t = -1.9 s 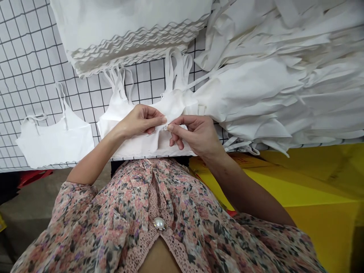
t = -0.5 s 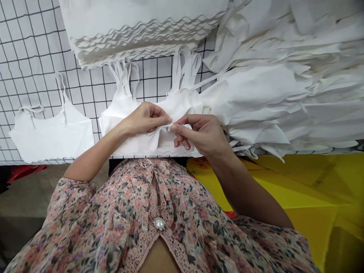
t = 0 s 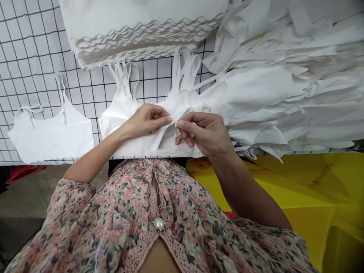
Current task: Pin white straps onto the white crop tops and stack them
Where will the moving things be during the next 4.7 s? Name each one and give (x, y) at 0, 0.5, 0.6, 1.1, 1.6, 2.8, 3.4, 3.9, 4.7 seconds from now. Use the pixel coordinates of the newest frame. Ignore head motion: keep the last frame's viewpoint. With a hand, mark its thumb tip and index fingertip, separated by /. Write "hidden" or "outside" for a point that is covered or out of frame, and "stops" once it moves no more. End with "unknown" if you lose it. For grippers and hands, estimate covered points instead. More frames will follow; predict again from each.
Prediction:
left hand: (174, 121)/(170, 124) (176, 121)/(175, 122) (172, 123)/(174, 120) (168, 121)/(170, 120) (171, 126)/(169, 124) (171, 125)/(169, 125) (168, 124)/(166, 126) (167, 124)/(168, 127) (168, 127)/(169, 132)
right hand: (173, 123)/(181, 130) (174, 122)/(174, 121) (178, 119)/(175, 123) (177, 112)/(178, 117) (170, 120)/(174, 123) (171, 122)/(174, 124) (171, 126)/(173, 127) (172, 130)/(170, 131) (175, 131)/(169, 136)

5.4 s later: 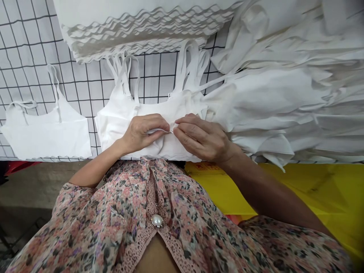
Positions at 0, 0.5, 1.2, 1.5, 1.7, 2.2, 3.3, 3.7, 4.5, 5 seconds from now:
left hand: (167, 130)/(169, 133) (170, 130)/(170, 131) (168, 124)/(167, 123) (161, 119)/(159, 120) (160, 119)/(157, 120) (139, 130)/(141, 115) (138, 144)/(133, 120) (155, 144)/(160, 120) (149, 140)/(149, 118) (135, 133)/(123, 110)
right hand: (177, 133)/(169, 137) (177, 128)/(176, 133) (228, 38)/(213, 86) (191, 75)/(193, 75) (177, 120)/(172, 110) (184, 128)/(186, 109) (166, 144)/(184, 115) (205, 87)/(193, 81) (158, 135)/(158, 104) (143, 74)/(142, 73)

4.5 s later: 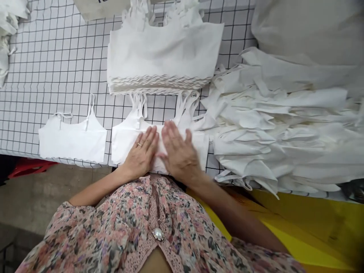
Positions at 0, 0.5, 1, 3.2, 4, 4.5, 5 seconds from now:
white crop top with thin straps: hidden hidden hidden hidden (223, 99) (195, 83) (226, 64)
left hand: (155, 154)/(158, 134) (144, 147)/(139, 126) (148, 149)/(142, 128) unknown
right hand: (164, 148)/(166, 124) (156, 105)/(156, 104) (135, 94)/(146, 92) unknown

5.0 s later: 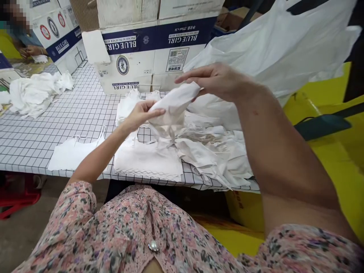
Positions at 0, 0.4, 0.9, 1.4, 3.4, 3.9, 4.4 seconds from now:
white crop top with thin straps: (172, 106) (156, 107) (159, 99) (174, 79) hidden hidden (158, 124)
left hand: (173, 112)/(168, 113) (160, 100)/(155, 92) (149, 96)/(143, 91) (124, 70)/(117, 83) unknown
right hand: (176, 84)/(172, 85) (173, 89)/(182, 89) (182, 78)/(183, 77) unknown

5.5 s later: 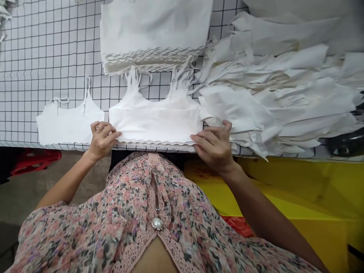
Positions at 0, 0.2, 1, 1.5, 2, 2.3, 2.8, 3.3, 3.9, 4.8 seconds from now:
white crop top with thin straps: (155, 123) (156, 125) (155, 127) (155, 128) (149, 123) (153, 129) stops
left hand: (114, 135)/(120, 136) (117, 138)/(129, 134) (140, 129)/(137, 108) (143, 131)/(137, 108) (120, 103)/(134, 104) (123, 96)/(144, 106) (140, 129)/(147, 130) (138, 120)/(144, 120) (143, 125)/(140, 126) (132, 120)/(128, 119)
right hand: (195, 142)/(189, 141) (180, 150)/(177, 134) (146, 87)/(145, 92) (159, 66)/(166, 53) (134, 60)/(139, 67) (131, 109)/(128, 107) (130, 113)/(141, 116) (131, 103)/(141, 107) (139, 124)/(130, 117) (133, 112)/(135, 115)

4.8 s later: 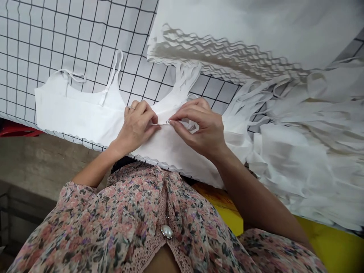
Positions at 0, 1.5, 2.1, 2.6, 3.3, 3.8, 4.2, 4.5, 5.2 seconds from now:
white crop top with thin straps: (183, 146) (180, 141) (180, 141) (180, 141) (187, 144) (190, 143) (193, 148) (193, 148) (192, 142)
left hand: (158, 124)/(154, 122) (159, 129)/(159, 132) (160, 129)/(158, 132) (159, 129)/(159, 132) (160, 123)/(158, 124) (155, 120)/(150, 114) (161, 150)/(168, 126) (151, 144)/(151, 118) (213, 117)/(219, 114)
right hand: (169, 121)/(169, 125) (169, 134)/(165, 138) (168, 132)/(166, 134) (171, 131)/(167, 136) (180, 79)/(195, 90) (184, 50)/(190, 60) (166, 157)/(177, 132) (202, 167)/(228, 147) (274, 98)/(264, 101)

